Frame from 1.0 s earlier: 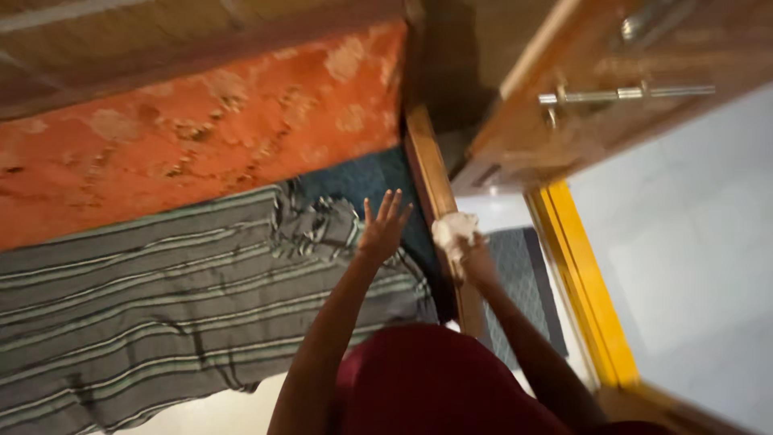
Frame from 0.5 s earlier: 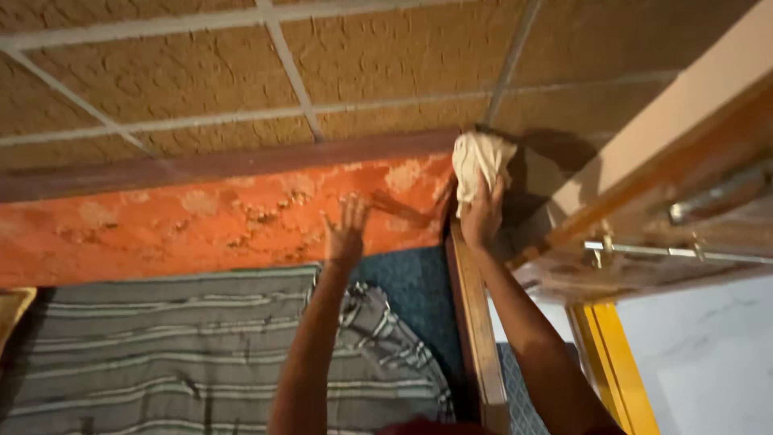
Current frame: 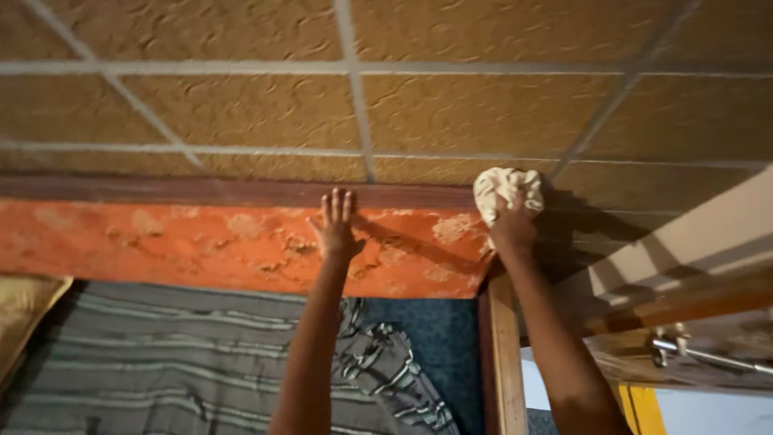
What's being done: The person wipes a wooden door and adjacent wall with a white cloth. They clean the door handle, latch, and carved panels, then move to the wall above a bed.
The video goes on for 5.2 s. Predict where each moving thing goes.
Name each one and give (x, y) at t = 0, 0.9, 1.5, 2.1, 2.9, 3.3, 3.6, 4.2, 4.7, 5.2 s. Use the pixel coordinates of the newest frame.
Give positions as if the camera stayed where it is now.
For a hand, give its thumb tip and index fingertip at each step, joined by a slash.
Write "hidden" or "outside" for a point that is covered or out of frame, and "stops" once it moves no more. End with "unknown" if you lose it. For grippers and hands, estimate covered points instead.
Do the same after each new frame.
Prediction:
white cloth: (506, 196) (274, 189) (222, 182) (368, 186) (498, 198) (499, 199) (480, 201) (254, 188) (256, 193) (242, 191)
left hand: (365, 244)/(349, 194) (171, 268)/(173, 234) (219, 222)/(202, 183) (356, 216)/(351, 182) (472, 221)/(478, 191) (272, 229)/(264, 194) (235, 245)/(217, 196) (228, 241)/(230, 210) (197, 225)/(192, 196) (93, 236)/(77, 202)
right hand: (493, 213)/(504, 187) (266, 211)/(274, 196) (213, 199)/(209, 187) (357, 198)/(354, 183) (482, 209)/(494, 194) (479, 219)/(499, 186) (425, 219)/(454, 193) (239, 198)/(259, 188) (236, 192)/(262, 183) (224, 192)/(254, 184)

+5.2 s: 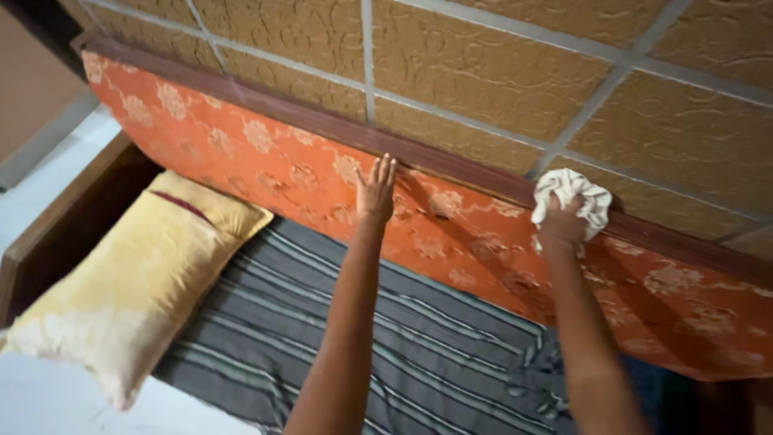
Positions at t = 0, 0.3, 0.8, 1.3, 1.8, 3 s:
white cloth: (571, 203) (517, 189) (346, 125) (347, 127) (341, 121) (653, 236)
left hand: (386, 196)/(391, 159) (335, 172)/(343, 139) (317, 155)/(323, 131) (329, 156)/(328, 126) (320, 149)/(325, 129) (443, 219)/(457, 165)
right hand: (555, 199)/(582, 199) (504, 183)/(529, 176) (327, 129)/(337, 118) (333, 139)/(335, 125) (329, 131)/(329, 118) (627, 247)/(638, 226)

